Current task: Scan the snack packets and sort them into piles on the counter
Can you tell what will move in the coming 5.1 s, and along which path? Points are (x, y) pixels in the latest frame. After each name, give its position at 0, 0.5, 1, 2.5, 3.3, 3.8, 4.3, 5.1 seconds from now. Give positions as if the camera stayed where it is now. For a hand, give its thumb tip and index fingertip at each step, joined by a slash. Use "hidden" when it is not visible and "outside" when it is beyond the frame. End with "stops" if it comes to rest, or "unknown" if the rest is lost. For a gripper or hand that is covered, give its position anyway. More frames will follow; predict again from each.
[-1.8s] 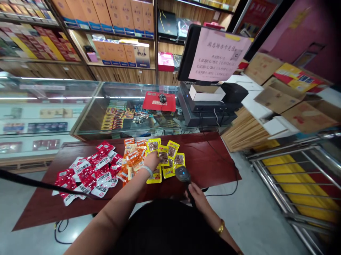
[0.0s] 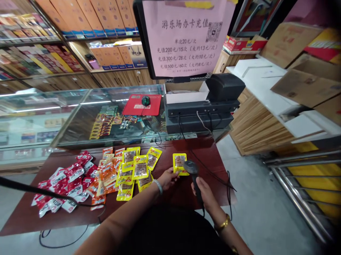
black handheld barcode scanner: (192, 171) (179, 170) (168, 176) (171, 184) (172, 184) (177, 181) (186, 181) (163, 183)
yellow snack packet: (140, 167) (140, 167) hidden (177, 162) (191, 159) stops
yellow snack packet: (152, 158) (152, 158) (152, 158) (152, 158) (160, 158) (177, 160) (175, 161) (172, 164)
yellow snack packet: (145, 182) (145, 182) (145, 182) (145, 182) (145, 182) (145, 182) (145, 182) (153, 184)
left hand: (180, 172)/(180, 172) (141, 173)/(137, 173) unknown
right hand: (197, 178)/(195, 184) (183, 176)/(183, 185) (171, 184)/(172, 191) (174, 191)/(172, 194) (175, 193)/(173, 195) (182, 190)/(179, 190) (189, 189)/(187, 192) (166, 191)/(166, 192)

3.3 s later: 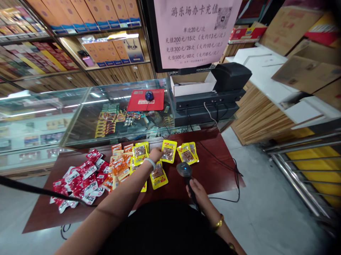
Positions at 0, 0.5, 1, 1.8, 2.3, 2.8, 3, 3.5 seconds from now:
black handheld barcode scanner: (185, 173) (190, 170) (198, 169) (177, 172) (187, 170) (193, 170) (180, 173) (155, 182)
yellow snack packet: (168, 151) (186, 151) (183, 153) (180, 155) stops
yellow snack packet: (158, 176) (158, 176) (158, 176) (163, 175) (178, 169) (198, 161) stops
left hand: (166, 152)/(163, 155) (185, 150)/(183, 153) unknown
right hand: (190, 180)/(187, 182) (196, 177)/(192, 178) (203, 175)/(200, 179) (182, 179)/(180, 180) (194, 179)/(190, 181) (198, 178)/(196, 182) (185, 180)/(184, 183) (159, 188)/(160, 187)

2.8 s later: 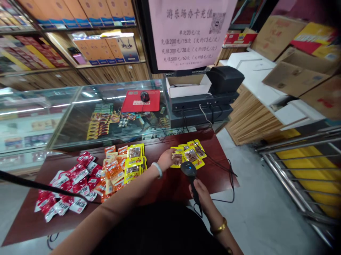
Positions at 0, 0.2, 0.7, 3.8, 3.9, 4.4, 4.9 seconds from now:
black handheld barcode scanner: (190, 172) (177, 175) (150, 185) (185, 176) (184, 177) (164, 181) (158, 184)
yellow snack packet: (132, 172) (132, 172) (132, 172) (176, 173) (178, 175) (181, 177) (181, 177)
yellow snack packet: hidden hidden (134, 185) (134, 185) (134, 185) (135, 186) (144, 185)
left hand: (178, 160)/(177, 152) (156, 175)/(155, 169) (133, 165)/(125, 164) (178, 173)/(176, 168) (177, 174)/(175, 167) (136, 189)/(128, 185) (144, 190)/(146, 187)
right hand: (195, 180)/(192, 183) (181, 182)/(180, 186) (155, 191)/(156, 190) (190, 183)/(188, 188) (189, 184)/(188, 190) (168, 188)/(169, 192) (164, 190)/(164, 191)

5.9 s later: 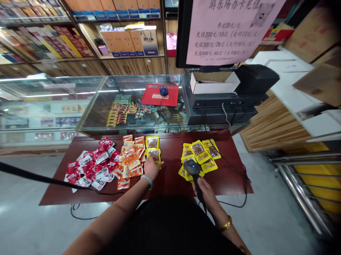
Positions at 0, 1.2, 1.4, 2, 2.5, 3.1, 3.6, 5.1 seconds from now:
black handheld barcode scanner: (193, 170) (191, 171) (192, 168) (202, 163) (203, 166) (189, 169) (189, 171) (187, 167)
yellow snack packet: (153, 156) (173, 155) (174, 153) (183, 150) (202, 163) stops
yellow snack packet: (152, 143) (152, 143) (152, 143) (152, 143) (152, 143) (157, 154) (164, 157) (219, 164)
left hand: (160, 163)/(152, 158) (169, 152)/(164, 155) (171, 150)/(166, 152) (181, 145)/(177, 146) (179, 147)/(176, 145) (161, 161)/(157, 152) (167, 157)/(164, 158) (160, 164)/(158, 164)
right hand: (198, 178)/(196, 185) (196, 178)/(194, 182) (198, 176)/(194, 178) (209, 172)/(203, 176) (209, 175)/(205, 180) (195, 176)/(192, 182) (194, 179)/(192, 184) (193, 175)/(190, 180)

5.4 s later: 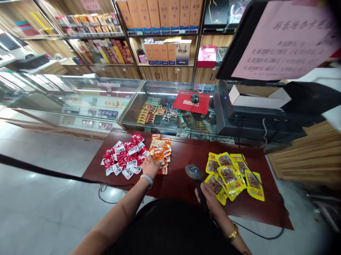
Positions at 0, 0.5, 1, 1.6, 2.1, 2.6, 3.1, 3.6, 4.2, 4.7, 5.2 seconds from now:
black handheld barcode scanner: (195, 176) (183, 172) (188, 159) (196, 159) (196, 163) (198, 165) (201, 165) (203, 160) (202, 158) (199, 150) (202, 156)
orange snack packet: hidden (155, 154) (173, 148) (197, 142) stops
orange snack packet: hidden hidden hidden hidden (162, 147) (163, 146) (178, 152) (195, 147) stops
right hand: (201, 183)/(199, 193) (188, 179)/(186, 184) (193, 164)/(191, 171) (202, 165)/(200, 173) (201, 169)/(200, 176) (202, 172)/(202, 180) (205, 171)/(203, 180) (208, 166)/(206, 174) (207, 163)/(204, 171) (204, 155)/(201, 163) (206, 161)/(205, 170)

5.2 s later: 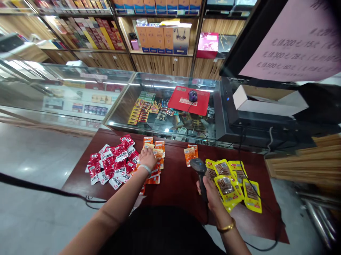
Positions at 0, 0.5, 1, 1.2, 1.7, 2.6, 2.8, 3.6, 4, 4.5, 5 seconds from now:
black handheld barcode scanner: (199, 169) (191, 175) (200, 172) (203, 175) (192, 180) (186, 184) (188, 183) (199, 184) (196, 187) (189, 190) (192, 192)
orange snack packet: hidden (155, 153) (189, 160) (192, 161) (197, 165) stops
orange snack packet: hidden hidden hidden hidden hidden (159, 180) (158, 180) (190, 163) (202, 165) stops
orange snack packet: hidden hidden hidden hidden (165, 187) (165, 187) (165, 187) (165, 187) (165, 187) (174, 178) (183, 170)
left hand: (159, 156)/(151, 150) (158, 153)/(154, 148) (190, 162)/(189, 156) (192, 161)/(192, 152) (154, 175)/(151, 163) (160, 182)/(164, 175) (157, 181)/(158, 178) (192, 161)/(190, 158) (170, 177)/(168, 169) unknown
right hand: (203, 176)/(201, 184) (197, 184)/(194, 193) (206, 181)/(202, 189) (210, 185)/(205, 191) (197, 189)/(195, 197) (191, 193)/(188, 196) (192, 192)/(189, 196) (205, 197)/(200, 199) (200, 198)/(198, 203) (194, 200)/(190, 198) (198, 204)/(194, 203)

